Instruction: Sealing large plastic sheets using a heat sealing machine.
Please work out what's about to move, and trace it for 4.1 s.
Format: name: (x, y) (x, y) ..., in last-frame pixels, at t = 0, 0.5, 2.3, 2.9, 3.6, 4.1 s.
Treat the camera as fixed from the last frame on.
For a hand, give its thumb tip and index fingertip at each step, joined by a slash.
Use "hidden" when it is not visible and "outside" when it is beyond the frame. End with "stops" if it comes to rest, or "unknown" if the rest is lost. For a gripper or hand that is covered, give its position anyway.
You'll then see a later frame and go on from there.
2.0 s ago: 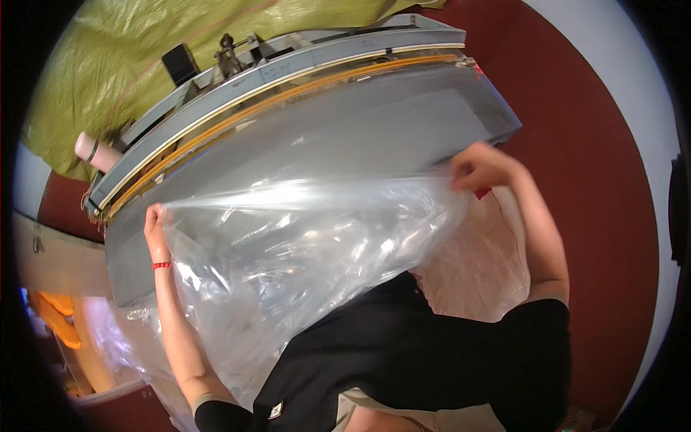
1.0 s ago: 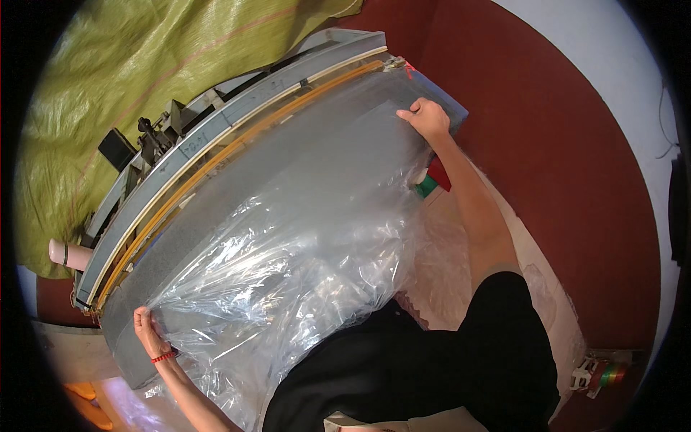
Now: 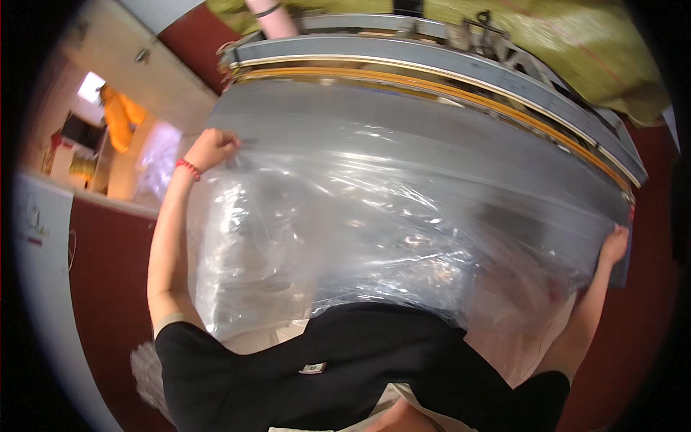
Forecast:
large clear plastic sheet: (373, 238) (364, 218) (455, 185) (429, 187) (340, 222) (369, 233)
left hand: (234, 146)/(232, 150) (255, 115)/(256, 115) (256, 76)/(257, 85) (253, 87)/(256, 85) (254, 161)/(256, 157) (178, 162)/(181, 156)
right hand: (619, 225)/(620, 229) (620, 228)/(621, 229) (622, 184)/(620, 186) (633, 202)/(633, 199) (368, 126)/(376, 128) (635, 220)/(633, 223)

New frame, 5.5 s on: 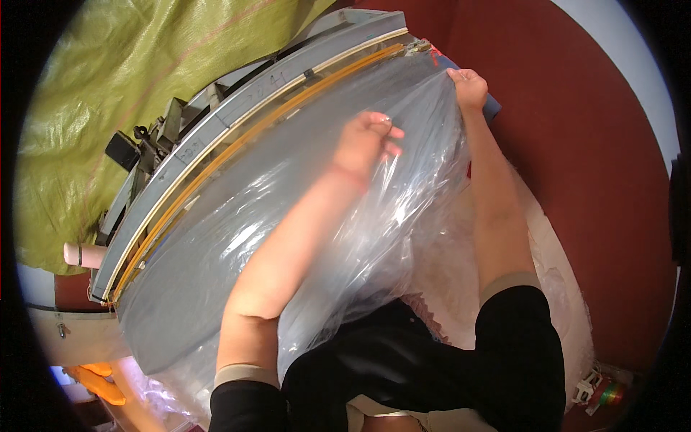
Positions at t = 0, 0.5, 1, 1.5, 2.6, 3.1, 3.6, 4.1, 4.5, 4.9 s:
large clear plastic sheet: (324, 232) (252, 308) (233, 307) (231, 299) (259, 245) (245, 266) (215, 339) (240, 335) (254, 342) (264, 270)
left hand: (392, 125)/(393, 122) (165, 375)/(170, 377) (164, 319)/(149, 305) (149, 282)/(140, 281) (118, 289)/(124, 293) (119, 292)/(121, 290) (132, 351)/(130, 349) (188, 386)/(187, 388) (135, 372)/(134, 368) (135, 313)/(127, 311)
right hand: (451, 72)/(457, 75) (455, 71)/(459, 72) (456, 70)/(463, 72) (476, 68)/(475, 72) (391, 49)/(398, 53) (384, 48)/(391, 51) (189, 154)/(183, 133) (234, 204)/(240, 200) (525, 76)/(524, 77) (478, 84)/(483, 84)

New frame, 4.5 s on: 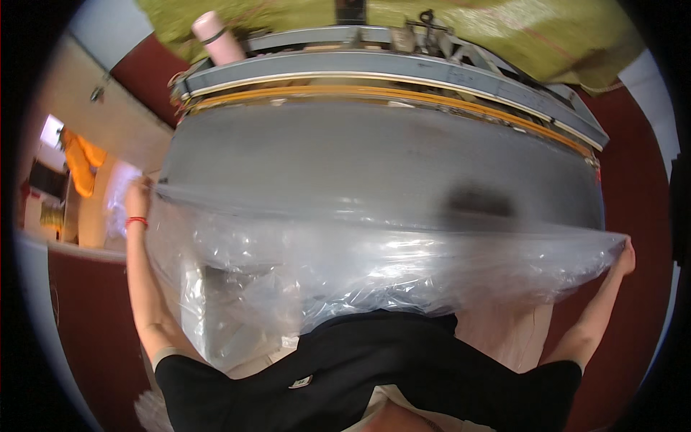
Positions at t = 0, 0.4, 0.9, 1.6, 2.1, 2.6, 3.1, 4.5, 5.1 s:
large clear plastic sheet: (362, 265) (409, 210) (426, 218) (444, 217) (359, 231) (350, 241) (355, 238) (405, 198) (375, 235)
left hand: (146, 186)/(148, 182) (199, 137)/(191, 129) (344, 104)/(346, 100) (268, 119)/(264, 94) (221, 199)/(222, 194) (260, 258)/(256, 251) (279, 146)/(273, 137) (214, 108)/(215, 123) (321, 120)/(319, 128)
right hand: (627, 238)/(625, 238) (602, 217)/(604, 220) (601, 209)/(602, 212) (601, 206)/(604, 208) (598, 202)/(602, 205) (600, 205)/(602, 208) (620, 219)/(615, 216) (589, 149)/(592, 151) (556, 120)/(557, 107)

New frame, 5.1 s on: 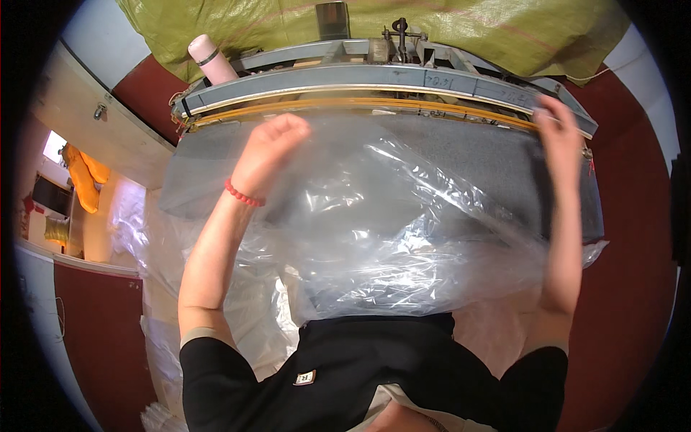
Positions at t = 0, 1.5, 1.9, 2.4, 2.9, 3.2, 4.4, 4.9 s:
large clear plastic sheet: (362, 232) (414, 215) (450, 225) (441, 219) (358, 243) (350, 223) (352, 250) (396, 218)
left hand: (307, 126)/(307, 134) (224, 134)/(216, 131) (533, 233)/(529, 232) (517, 283)/(524, 281) (135, 196)/(135, 190) (238, 192)/(236, 162) (274, 171)/(267, 169) (236, 131)/(240, 134)
right hand: (540, 112)/(541, 99) (604, 201)/(604, 206) (599, 196)/(598, 202) (598, 193)/(597, 199) (598, 193)/(600, 198) (601, 195)/(601, 200) (634, 230)/(633, 225) (611, 183)/(608, 185)

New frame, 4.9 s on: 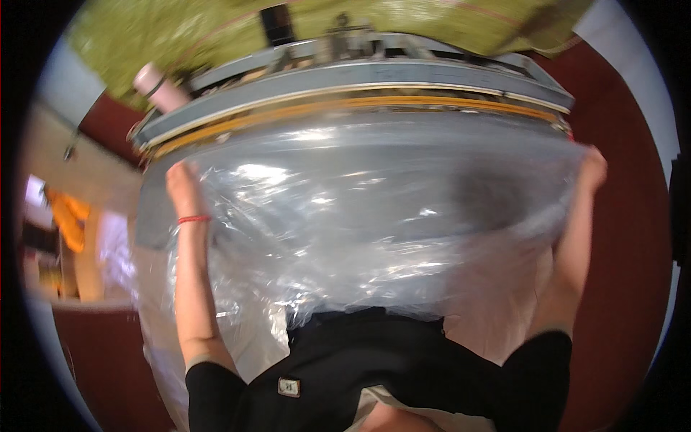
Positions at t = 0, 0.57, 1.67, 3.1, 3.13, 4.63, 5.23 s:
large clear plastic sheet: (362, 227) (379, 196) (326, 244) (332, 252) (332, 252) (350, 209) (331, 243)
left hand: (193, 158)/(197, 160) (185, 138)/(187, 144) (209, 226)/(197, 205) (217, 222)/(222, 190) (219, 222)/(230, 187) (192, 135)/(195, 135) (239, 158)/(243, 160)
right hand: (595, 156)/(592, 158) (552, 117)/(553, 121) (516, 155)/(520, 158) (559, 178)/(561, 181) (559, 178)/(561, 181) (536, 109)/(536, 112) (585, 213)/(587, 220)

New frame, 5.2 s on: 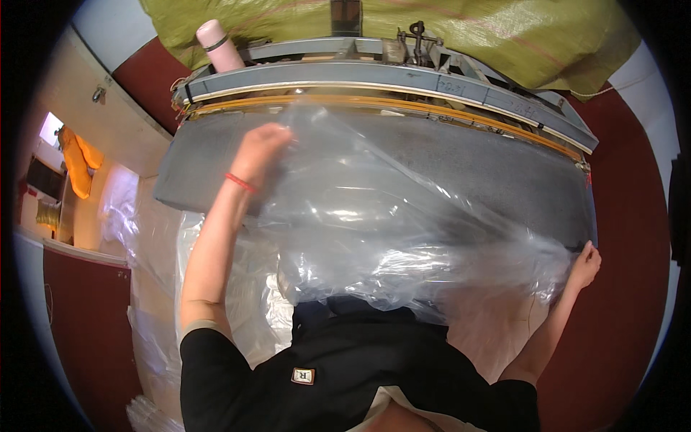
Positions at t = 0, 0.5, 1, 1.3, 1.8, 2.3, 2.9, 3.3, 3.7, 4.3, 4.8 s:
large clear plastic sheet: (362, 232) (339, 252) (307, 248) (309, 213) (305, 213) (277, 246) (168, 318) (151, 345) (155, 348) (139, 317) (290, 230)
left hand: (286, 134)/(290, 138) (337, 181)/(315, 179) (153, 217)/(152, 214) (182, 154)/(159, 145) (174, 142)/(170, 140) (194, 250)/(193, 248) (153, 276)/(150, 277) (90, 287)/(90, 287) (58, 280)/(58, 275) (56, 322)/(51, 312) (192, 329)/(190, 309)
right hand: (587, 240)/(587, 247) (330, 153)/(329, 135) (558, 149)/(556, 148) (584, 190)/(585, 196) (585, 193)/(591, 201) (588, 135)/(589, 138) (180, 285)/(157, 243) (224, 303)/(217, 283) (257, 345)/(257, 336) outside (442, 135)/(428, 115)

